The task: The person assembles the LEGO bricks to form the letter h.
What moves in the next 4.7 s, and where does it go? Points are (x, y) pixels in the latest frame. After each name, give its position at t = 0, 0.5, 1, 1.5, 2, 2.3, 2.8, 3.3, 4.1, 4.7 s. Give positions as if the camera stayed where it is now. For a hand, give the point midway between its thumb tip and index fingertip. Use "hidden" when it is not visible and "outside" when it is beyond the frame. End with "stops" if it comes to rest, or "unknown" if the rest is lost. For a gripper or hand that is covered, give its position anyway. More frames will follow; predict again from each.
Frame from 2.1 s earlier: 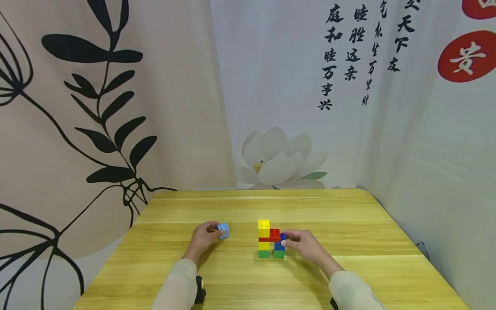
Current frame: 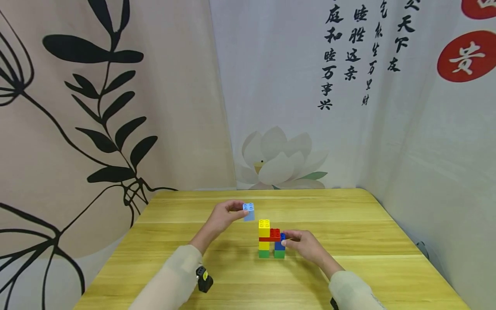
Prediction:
light blue LEGO brick: (249, 212) (257, 211) (262, 213) (264, 216) stops
left hand: (243, 208) (251, 208) (257, 210) stops

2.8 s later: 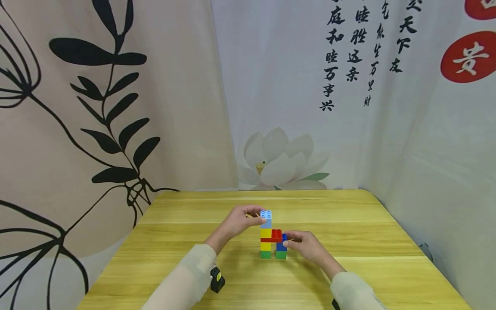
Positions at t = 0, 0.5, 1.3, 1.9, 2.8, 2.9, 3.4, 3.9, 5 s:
light blue LEGO brick: (267, 219) (266, 220) (266, 220) (267, 219) (267, 219) (267, 219) (265, 214) (264, 212) (260, 209)

